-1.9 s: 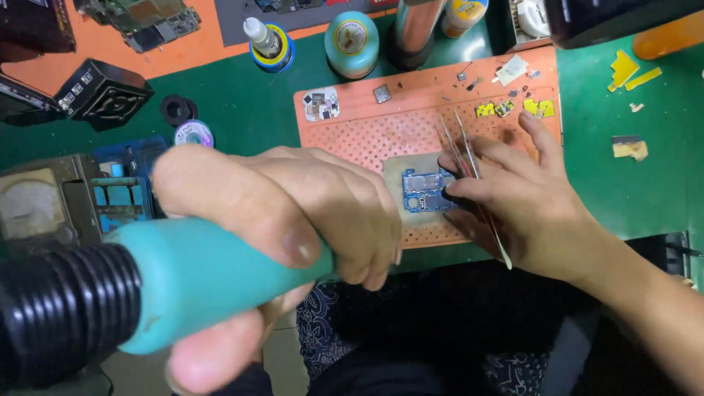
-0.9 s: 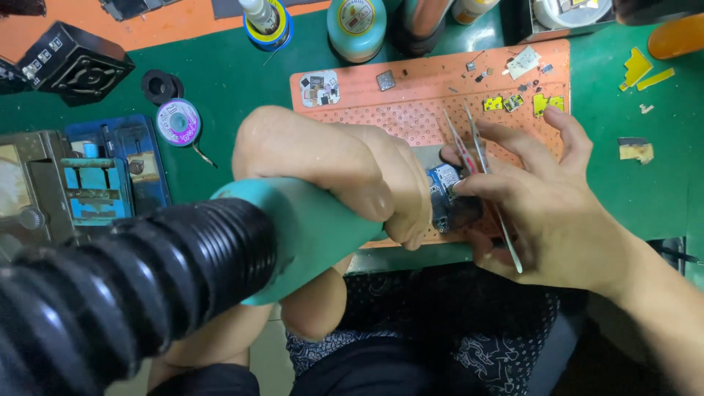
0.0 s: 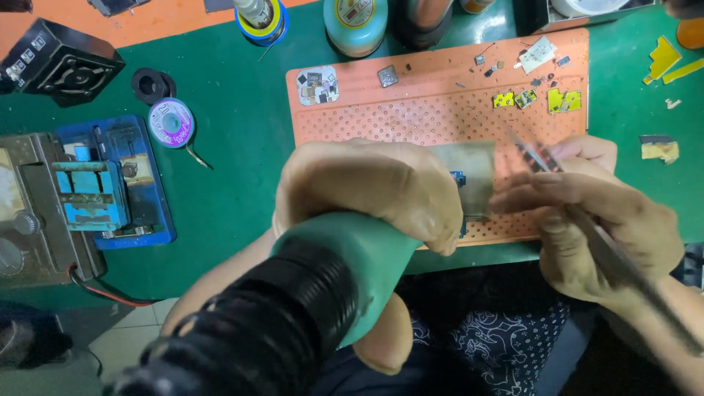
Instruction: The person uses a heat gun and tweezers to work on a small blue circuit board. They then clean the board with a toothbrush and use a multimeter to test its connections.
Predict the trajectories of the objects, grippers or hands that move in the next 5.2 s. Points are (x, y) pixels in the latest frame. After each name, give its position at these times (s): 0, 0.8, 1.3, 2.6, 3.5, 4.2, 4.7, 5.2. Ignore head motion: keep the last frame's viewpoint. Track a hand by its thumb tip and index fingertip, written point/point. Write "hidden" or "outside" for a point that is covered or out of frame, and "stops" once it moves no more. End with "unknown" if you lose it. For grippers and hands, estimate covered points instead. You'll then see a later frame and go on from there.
teal heat gun with black hose: (347, 264) (362, 302) (343, 294) (309, 284) (321, 288) (325, 290) (325, 291) (322, 276)
metal tweezers: (588, 229) (582, 189) (573, 196) (567, 202) (565, 198) (567, 197) (572, 196) (585, 166)
right hand: (541, 214)/(526, 184) (513, 206)/(513, 179) (520, 200)/(513, 184) (506, 204)/(514, 187) (503, 204)/(510, 185) (506, 201)/(514, 183) (506, 199)/(507, 186) (573, 170)/(585, 158)

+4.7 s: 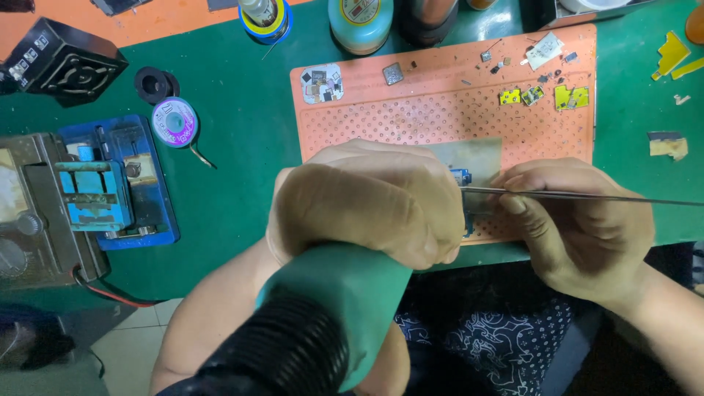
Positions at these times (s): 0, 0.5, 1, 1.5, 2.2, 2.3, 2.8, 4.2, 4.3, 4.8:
teal heat gun with black hose: (341, 295) (339, 279) (357, 267) (338, 266) (356, 271) (346, 273) (341, 272) (338, 269) (337, 268) (353, 271)
metal tweezers: (581, 196) (593, 165) (597, 180) (592, 190) (595, 192) (593, 194) (589, 197) (571, 213) stops
left hand: (343, 390)/(389, 248) (392, 374)/(426, 239) (401, 366)/(438, 248) (391, 362)/(423, 240) (403, 374)/(436, 245) (402, 375)/(431, 244) (395, 365)/(422, 238) (384, 370)/(414, 255) (383, 373)/(416, 253) (397, 364)/(431, 248)
right hand: (514, 200)/(515, 186) (582, 170)/(594, 158) (562, 184)/(570, 169) (533, 193)/(540, 181) (533, 195)/(537, 185) (529, 198)/(535, 186) (522, 202)/(528, 184) (503, 213)/(508, 189) stops

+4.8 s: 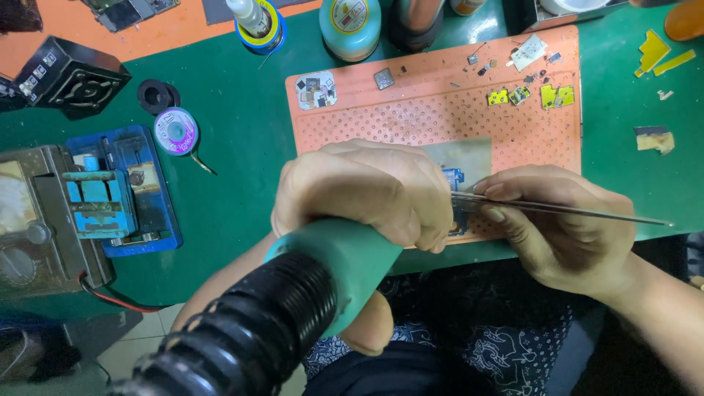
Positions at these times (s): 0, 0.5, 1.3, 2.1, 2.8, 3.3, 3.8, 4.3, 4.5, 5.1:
teal heat gun with black hose: (337, 264) (318, 262) (333, 267) (336, 262) (319, 258) (320, 259) (322, 263) (336, 260) (337, 260) (320, 257)
metal tweezers: (559, 209) (556, 207) (577, 189) (576, 194) (558, 207) stops
left hand: (375, 347)/(412, 242) (363, 350)/(399, 236) (381, 346)/(410, 237) (386, 340)/(415, 229) (371, 337)/(398, 227) (367, 347)/(395, 228) (369, 350)/(404, 236) (380, 343)/(412, 240) (380, 344)/(412, 241) (368, 338)/(398, 228)
right hand: (494, 213)/(497, 189) (492, 211)/(495, 191) (518, 191)/(524, 180) (515, 198)/(518, 183) (493, 210)/(493, 192) (492, 211)/(495, 190) (492, 210)/(495, 190) (493, 209)/(495, 190) (493, 210)/(496, 189) (492, 208)/(489, 192)

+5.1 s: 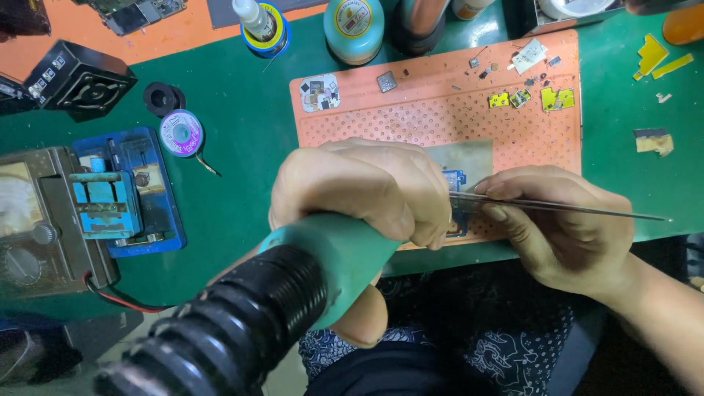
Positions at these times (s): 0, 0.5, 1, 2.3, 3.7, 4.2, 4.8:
metal tweezers: (557, 207) (557, 207) (558, 208) (573, 195) (556, 211) stops
right hand: (493, 209)/(491, 194) (493, 209)/(492, 194) (496, 211)/(496, 189) (517, 198)/(523, 185) (492, 214)/(496, 192) stops

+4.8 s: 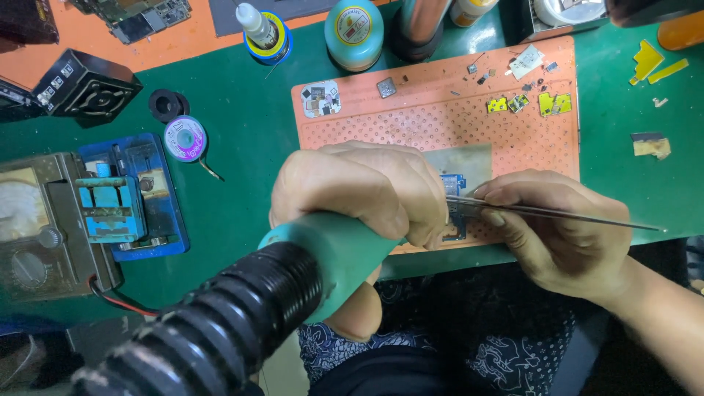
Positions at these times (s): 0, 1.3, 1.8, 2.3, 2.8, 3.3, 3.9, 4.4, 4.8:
metal tweezers: (552, 213) (575, 205) (604, 223) outside outside outside outside (697, 200) (691, 199)
small blue circuit board: (453, 205) (453, 205) (453, 205) (453, 205) (453, 205) (452, 209) (436, 211) (448, 199) (453, 203)
right hand: (494, 217)/(495, 197) (540, 228)/(525, 217) (555, 229)/(548, 217) (688, 195)/(703, 184) (672, 188)/(682, 178) (689, 190)/outside (687, 187)/outside (672, 191)/outside (670, 194)/outside

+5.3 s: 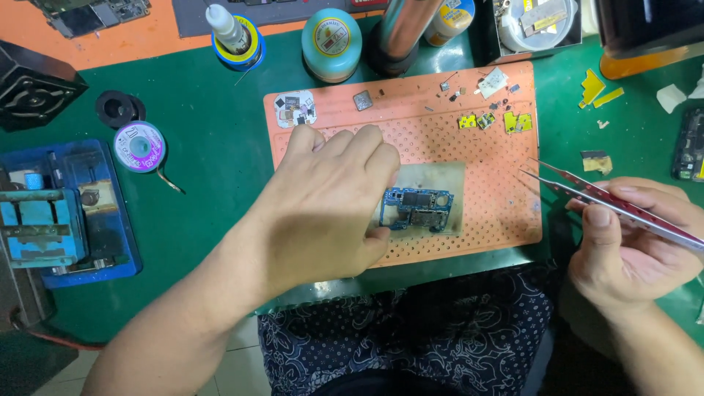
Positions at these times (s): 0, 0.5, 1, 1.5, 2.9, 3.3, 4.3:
metal tweezers: (616, 205) (623, 221) (635, 230) (636, 224) (605, 213) stops
small blue circuit board: (417, 210) (414, 208) (412, 209) (412, 210) (407, 200) (406, 204) (412, 202)
left hand: (368, 223)/(370, 187) (377, 229)/(377, 184) (380, 232)/(376, 190) (378, 229)/(377, 193) (381, 225)/(380, 179) (393, 242)/(391, 184) (373, 200)/(411, 178)
right hand: (599, 205)/(627, 195) (593, 205)/(626, 205) (586, 236)/(599, 206) (629, 244)/(608, 216) outside outside unknown

